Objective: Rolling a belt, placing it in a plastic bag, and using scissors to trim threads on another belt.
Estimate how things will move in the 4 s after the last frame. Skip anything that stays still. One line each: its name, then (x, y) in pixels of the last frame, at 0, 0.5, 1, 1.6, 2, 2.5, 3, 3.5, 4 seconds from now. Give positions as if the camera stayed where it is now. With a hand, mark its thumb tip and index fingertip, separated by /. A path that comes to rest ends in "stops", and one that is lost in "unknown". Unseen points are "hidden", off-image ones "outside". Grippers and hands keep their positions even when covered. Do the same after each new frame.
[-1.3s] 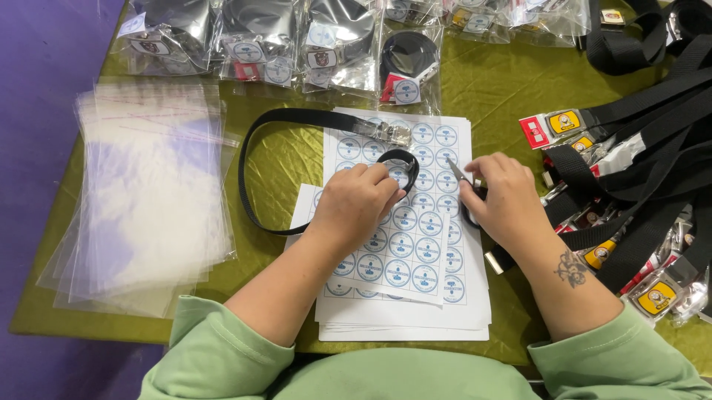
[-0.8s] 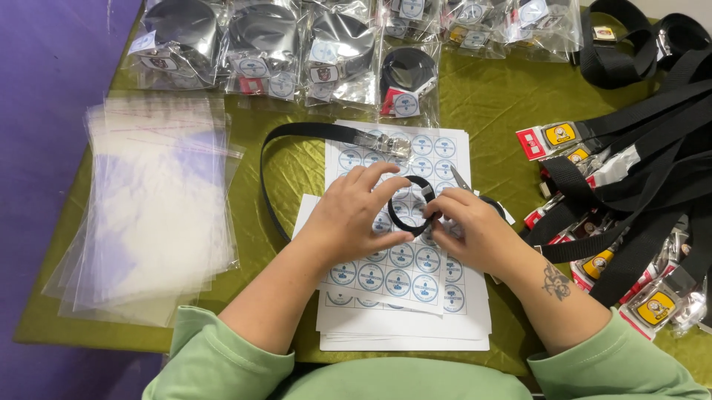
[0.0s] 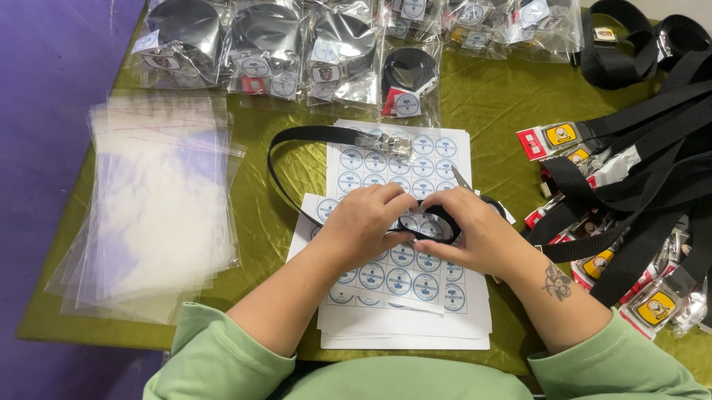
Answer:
black belt with silver buckle: (378, 194) (378, 195) (390, 189) stops
left hand: (406, 231)/(411, 210) (395, 235)/(403, 208) (385, 220)/(401, 188) (389, 211)/(398, 200) (386, 207)/(391, 202) (396, 224)/(400, 198) (396, 220)/(398, 206) (392, 220)/(399, 199) (384, 217)/(388, 184)
right hand: (421, 241)/(422, 205) (444, 234)/(422, 210) (448, 221)/(423, 219) (433, 225)/(426, 205) (428, 223)/(423, 214) (446, 214)/(429, 212) (425, 228)/(421, 212) (434, 217)/(422, 214) (441, 210)/(425, 211)

